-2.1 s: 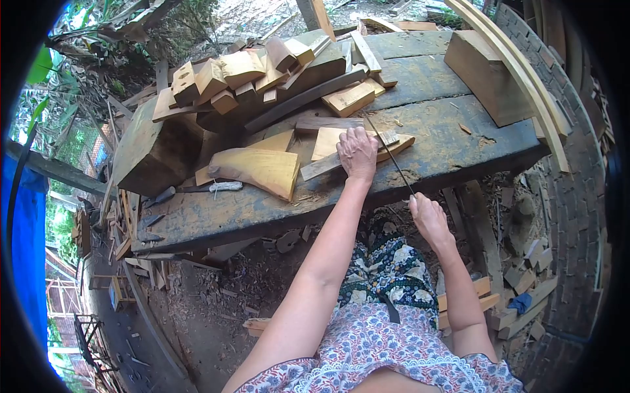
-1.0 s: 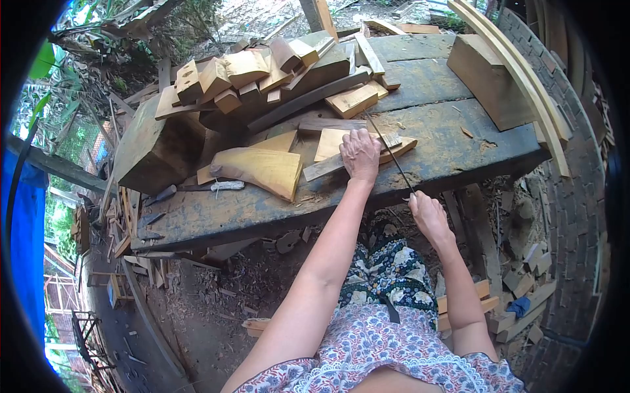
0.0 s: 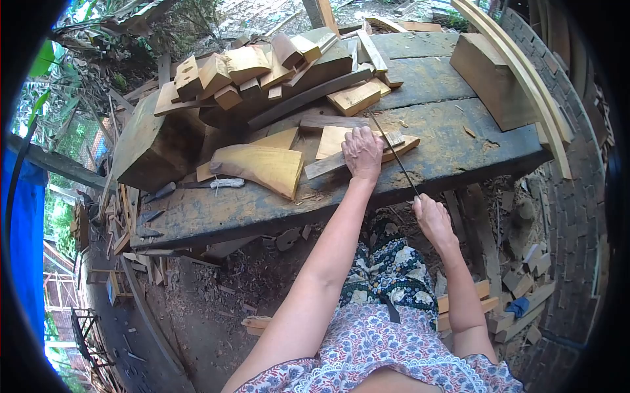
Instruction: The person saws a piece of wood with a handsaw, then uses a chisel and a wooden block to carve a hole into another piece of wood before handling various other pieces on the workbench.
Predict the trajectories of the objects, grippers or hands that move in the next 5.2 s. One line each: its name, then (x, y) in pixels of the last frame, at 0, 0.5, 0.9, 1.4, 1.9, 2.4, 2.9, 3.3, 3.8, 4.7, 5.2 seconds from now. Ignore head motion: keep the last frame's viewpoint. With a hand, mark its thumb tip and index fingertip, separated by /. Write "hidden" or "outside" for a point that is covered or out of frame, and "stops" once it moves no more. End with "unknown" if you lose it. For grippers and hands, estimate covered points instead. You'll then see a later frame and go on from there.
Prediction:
right hand: (417, 200)/(422, 207) (416, 198)/(420, 205) (412, 190)/(417, 196) (410, 187)/(416, 194) (418, 200)/(422, 206) (412, 199)/(416, 205) (409, 191)/(414, 196) (415, 200)/(418, 207) (420, 216)/(423, 221) (414, 198)/(417, 203) (415, 208)/(418, 213)

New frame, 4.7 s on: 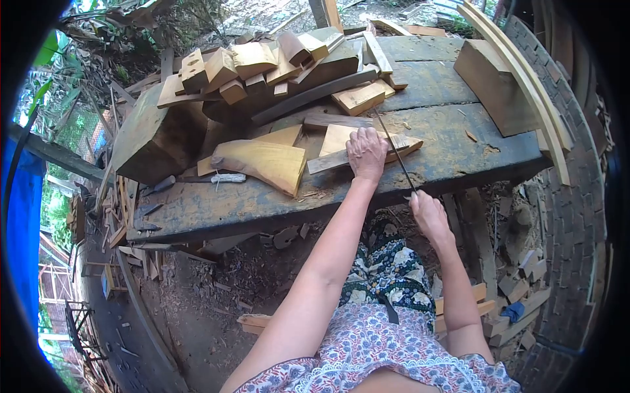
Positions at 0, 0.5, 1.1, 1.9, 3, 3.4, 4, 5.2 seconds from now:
right hand: (416, 198)/(419, 204) (416, 208)/(419, 214) (409, 190)/(412, 195) (421, 213)/(424, 217) (415, 198)/(418, 201) (414, 191)/(419, 197) (420, 206)/(423, 211) (408, 189)/(412, 195)

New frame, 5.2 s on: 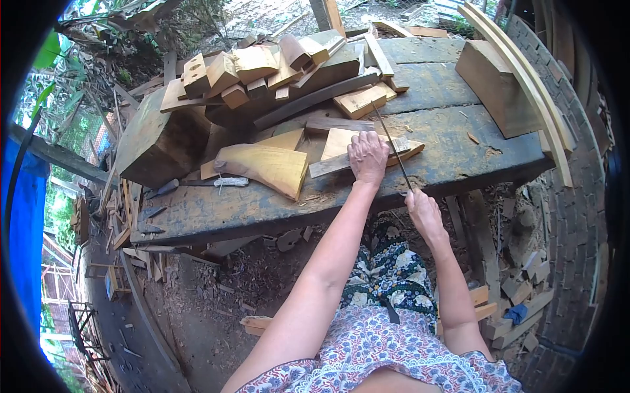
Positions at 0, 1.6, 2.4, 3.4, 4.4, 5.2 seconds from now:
thin-bladed handsaw: (395, 151) (401, 167) (401, 166) (394, 151) (398, 159) (400, 163)
right hand: (410, 193)/(413, 199) (416, 209)/(419, 214) (417, 207)/(421, 213) (413, 192)/(418, 198) (415, 204)/(420, 207) (415, 209)/(419, 212)

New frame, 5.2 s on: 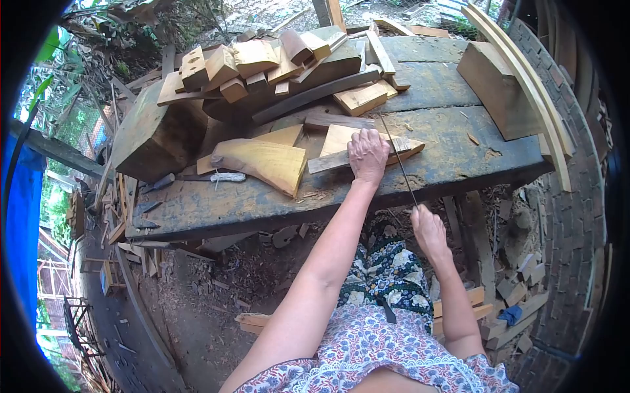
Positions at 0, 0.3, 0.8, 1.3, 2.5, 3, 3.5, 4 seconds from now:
thin-bladed handsaw: (400, 162) (397, 153) (404, 168) (401, 164) (393, 145) (393, 139) (398, 150) (401, 160)
right hand: (414, 208)/(418, 212) (413, 194)/(417, 200) (418, 208)/(421, 213) (416, 209)/(419, 213) (408, 186)/(411, 194) (415, 176)/(415, 184) (415, 190)/(418, 195) (418, 200)/(421, 205)

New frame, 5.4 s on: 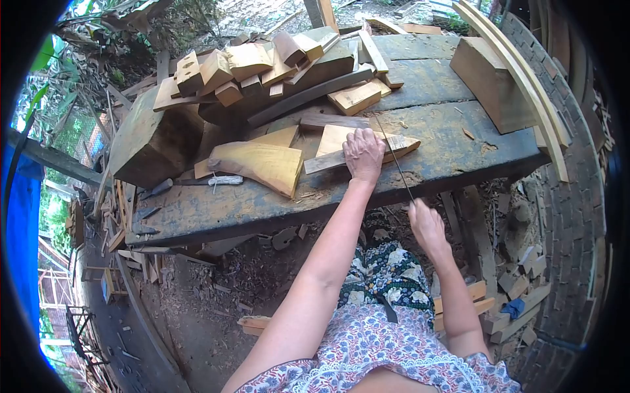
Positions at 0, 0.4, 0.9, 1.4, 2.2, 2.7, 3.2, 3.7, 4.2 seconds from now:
thin-bladed handsaw: (396, 161) (386, 137) (400, 167) (400, 165) (386, 144) (398, 165) (396, 169) (391, 157) (396, 167)
right hand: (411, 206)/(415, 208) (403, 181)/(407, 186) (418, 214)/(422, 218) (417, 216)/(424, 190) (402, 189)/(405, 186) (412, 214)/(415, 215) (408, 215)/(410, 217) (406, 209)/(410, 211) (413, 214)/(417, 216)

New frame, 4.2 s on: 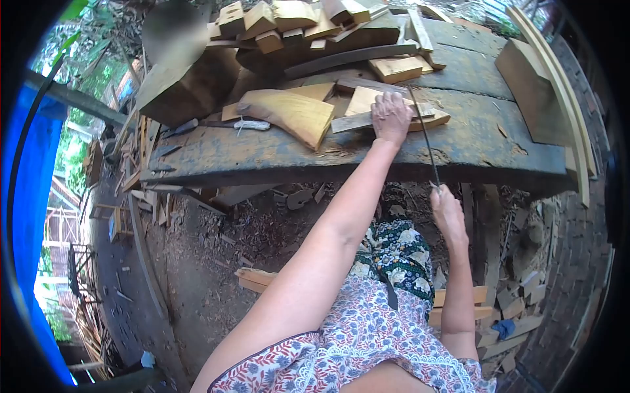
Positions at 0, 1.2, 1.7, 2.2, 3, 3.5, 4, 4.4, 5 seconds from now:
thin-bladed handsaw: (426, 140) (439, 152) (433, 149) (433, 159) (426, 125) (455, 198) (442, 181) (430, 189) (437, 205)
left hand: (404, 104)/(398, 101) (404, 107)/(399, 105) (404, 107)/(398, 105) (403, 108)/(397, 106) (403, 109)/(399, 107) (404, 108)/(399, 107) (367, 129)/(362, 124) (329, 172)/(322, 164) (368, 140)/(354, 109)
right hand: (435, 192)/(439, 196) (447, 204)/(449, 209) (441, 198)/(444, 202) (437, 207)/(441, 211) (436, 174)/(441, 179) (449, 251)/(447, 255) (437, 245)/(433, 245) (428, 251)/(424, 249) (431, 266)/(427, 264)

